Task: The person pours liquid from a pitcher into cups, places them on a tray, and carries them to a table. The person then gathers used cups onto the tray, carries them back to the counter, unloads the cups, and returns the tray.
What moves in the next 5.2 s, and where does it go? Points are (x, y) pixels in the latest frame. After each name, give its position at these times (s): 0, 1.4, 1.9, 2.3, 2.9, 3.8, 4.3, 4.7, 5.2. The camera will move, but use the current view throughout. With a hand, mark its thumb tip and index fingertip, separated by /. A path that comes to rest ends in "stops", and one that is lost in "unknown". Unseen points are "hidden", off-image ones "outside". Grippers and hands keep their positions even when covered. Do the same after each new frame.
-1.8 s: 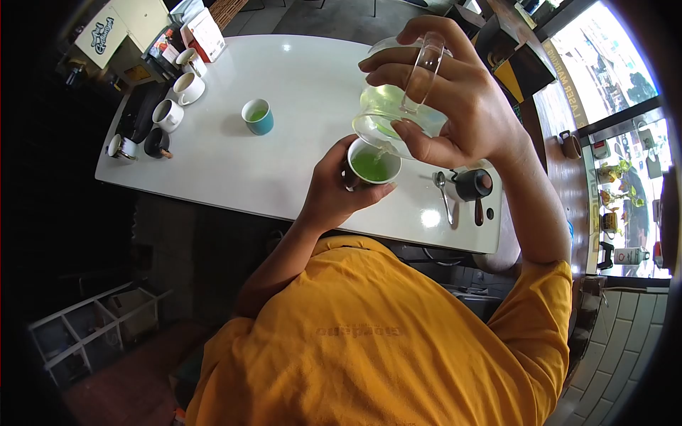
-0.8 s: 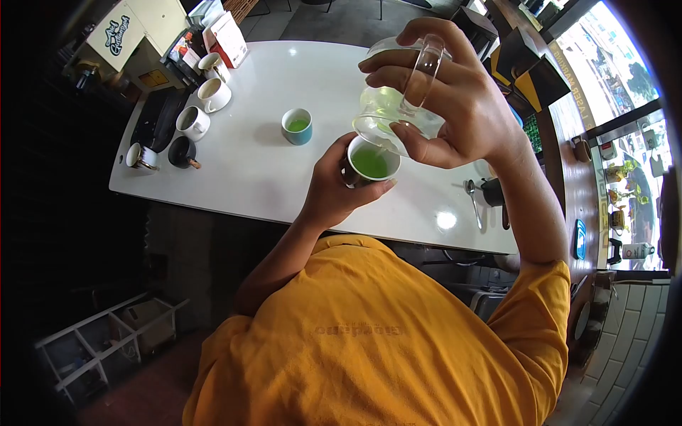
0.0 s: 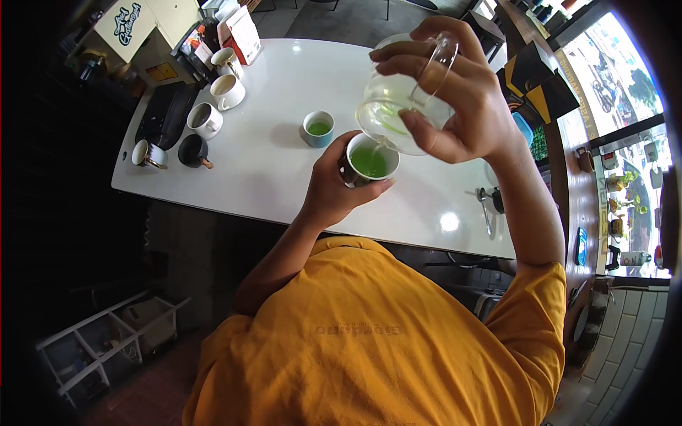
clear glass pitcher: (405, 94) (324, 93) (321, 91) (320, 90) (313, 92) (316, 88) (340, 89) (437, 142) (457, 189)
teal cup with white interior: (370, 162) (252, 177) (250, 176) (248, 175) (250, 177) (259, 175) (271, 170) (332, 168) (362, 148)
left hand: (388, 183)/(370, 138) (271, 191)/(247, 159) (265, 190)/(244, 159) (264, 189)/(243, 158) (267, 189)/(245, 160) (274, 188)/(254, 157) (288, 187)/(267, 151) (343, 184)/(328, 151) (378, 157)/(364, 138)
right hand: (412, 109)/(388, 70) (317, 108)/(311, 93) (315, 107)/(305, 92) (315, 106)/(305, 91) (312, 117)/(299, 100) (315, 113)/(300, 95) (333, 100)/(324, 81) (449, 137)/(449, 128) (476, 185)/(475, 173)

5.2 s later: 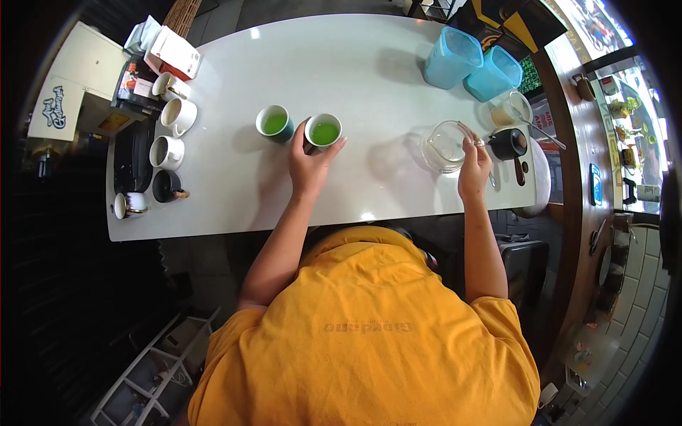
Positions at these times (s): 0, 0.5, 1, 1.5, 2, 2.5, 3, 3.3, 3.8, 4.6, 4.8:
teal cup with white interior: (323, 133) (326, 120) (320, 113) stops
left hand: (343, 139)/(323, 121) (348, 124)/(322, 109) (341, 117)/(305, 105) (314, 147)/(304, 142) (283, 149)/(284, 151) (256, 151)/(259, 153) (235, 169)/(239, 170) (227, 192)/(231, 192) (279, 342)/(279, 337) outside outside
right hand: (466, 141)/(462, 126) (472, 138)/(467, 127) (475, 134)/(466, 134) (477, 133)/(469, 128) (482, 140)/(473, 130) (469, 164)/(473, 161) (402, 167)/(421, 163) (381, 164)/(386, 154) (351, 226)/(351, 216) (265, 409)/(260, 406) (268, 405)/(257, 406)

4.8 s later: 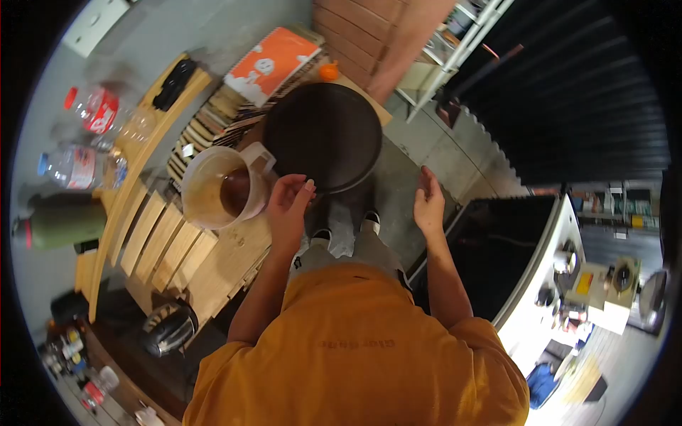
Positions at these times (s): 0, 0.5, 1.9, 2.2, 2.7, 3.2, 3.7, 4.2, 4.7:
teal cup with white interior: (508, 368) (508, 368) (508, 368) (508, 368) (508, 368) (508, 368) (508, 368) (506, 369) (520, 358)
round dark brown tray: (322, 137) (322, 138) (490, 311) (498, 348) (500, 348) (508, 338) stops
left hand: (308, 184)/(306, 179) (246, 217)/(275, 229) (488, 263)/(481, 255) (511, 312)/(506, 303) (518, 316)/(510, 302) (520, 305)/(516, 297) (520, 303)/(517, 296) (516, 299)/(514, 296) (510, 299)/(507, 295)
right hand: (419, 187)/(425, 169) (364, 156)/(378, 146) (472, 359)/(477, 350) (474, 382)/(481, 381) (478, 378)/(486, 377) (483, 371)/(488, 371) (507, 360)/(502, 375) (512, 361)/(506, 376) (526, 355)/(523, 366)

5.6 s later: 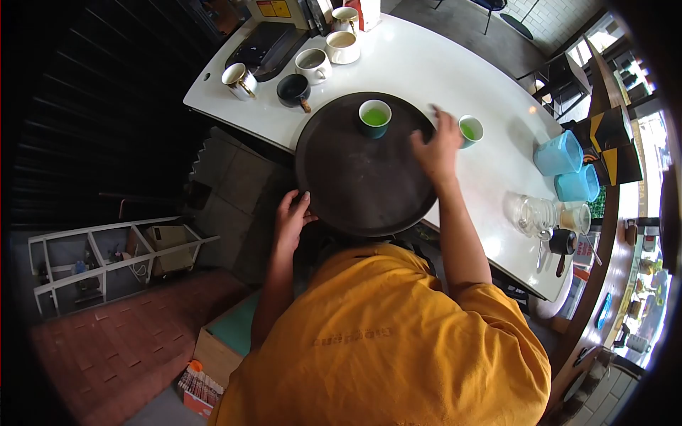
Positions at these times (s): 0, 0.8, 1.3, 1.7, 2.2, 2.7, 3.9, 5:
teal cup with white interior: (468, 132) (463, 134) (419, 152) (419, 155) (419, 155) (414, 168) (160, 251) (107, 125)
teal cup with white interior: (374, 118) (374, 118) (374, 118) (374, 118) (374, 118) (382, 112) (154, 198) (124, 94)
round dark brown tray: (368, 164) (386, 153) (399, 145) (400, 146) (400, 145) (400, 154) (162, 236) (115, 115)
left hand: (307, 193)/(304, 190) (336, 191)/(328, 196) (357, 189)/(349, 194) (353, 181)/(346, 186) (346, 154)/(326, 158) (339, 173)/(323, 173) (148, 268)/(143, 270) (101, 133)/(102, 135)
right hand: (414, 133)/(438, 105) (445, 139)/(471, 127) (404, 164)/(427, 141) (423, 180)/(437, 137) (455, 128)/(459, 121) (462, 132)/(461, 124) (169, 184)/(185, 166) (129, 87)/(141, 79)

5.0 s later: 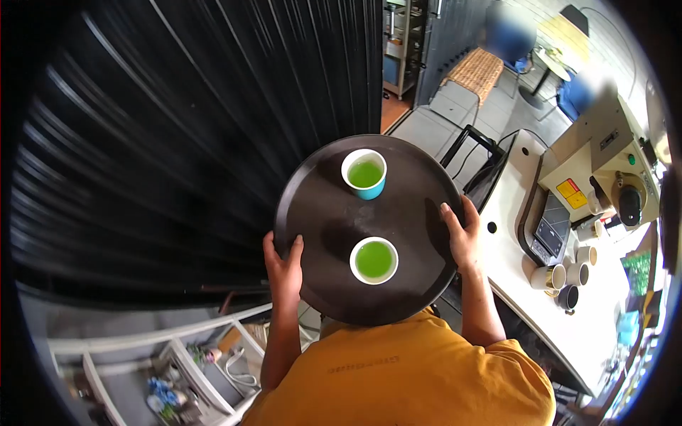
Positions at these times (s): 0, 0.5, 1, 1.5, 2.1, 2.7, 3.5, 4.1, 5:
teal cup with white interior: (374, 261) (397, 154) (457, 103) (478, 81) (485, 62) (506, 48) (542, 58) (571, 73) (604, 103)
teal cup with white interior: (364, 174) (423, 101) (492, 79) (517, 68) (520, 61) (532, 47) (557, 55) (580, 70) (616, 110)
round dark brown tray: (369, 230) (405, 142) (467, 103) (488, 84) (497, 71) (515, 55) (545, 62) (571, 75) (605, 108)
left hand: (298, 237)/(281, 230) (353, 119)/(347, 115) (436, 69)/(434, 70) (478, 56)/(477, 59) (485, 50)/(485, 53) (497, 39)/(497, 43) (529, 46)/(533, 53) (557, 59)/(561, 65) (601, 95)/(602, 101)
right hand: (444, 207)/(453, 196) (470, 158)/(480, 161) (510, 137)/(520, 153) (517, 118)/(526, 134) (520, 94)/(527, 107) (537, 69)/(541, 75) (564, 76)/(568, 82) (587, 88)/(590, 94) (618, 108)/(623, 113)

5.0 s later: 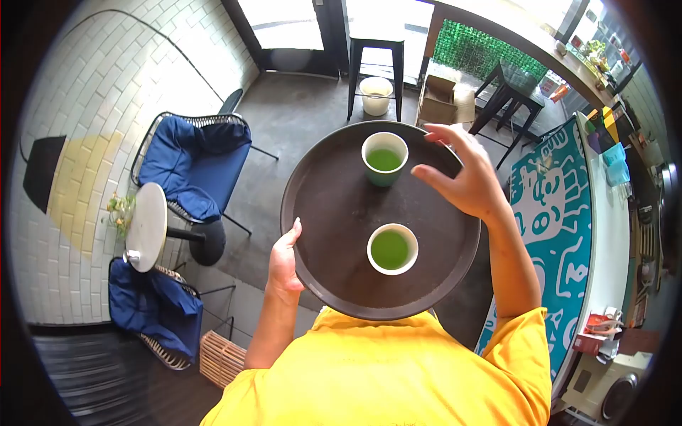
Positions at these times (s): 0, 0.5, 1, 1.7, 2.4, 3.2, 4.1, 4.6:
teal cup with white interior: (392, 249) (401, 116) (384, 37) (387, 18) (391, 25) (392, 1) (497, 2) (494, 4)
teal cup with white interior: (385, 159) (388, 52) outside outside outside stops
round dark brown tray: (380, 220) (391, 100) (377, 28) (380, 13) (382, 21) (382, 20) (435, 15) (455, 21)
left hand: (297, 219)/(325, 214) (326, 98)/(347, 96) (329, 28)/(345, 28) (345, 13)/(351, 15) (356, 24)/(359, 28) (342, 20)/(351, 21) (407, 4)/(408, 9) (435, 10)/(436, 16)
right hand: (420, 171)/(430, 128) (387, 66)/(390, 39) outside outside outside (391, 7)/outside (490, 1)/(499, 2) (487, 3)/(495, 4)

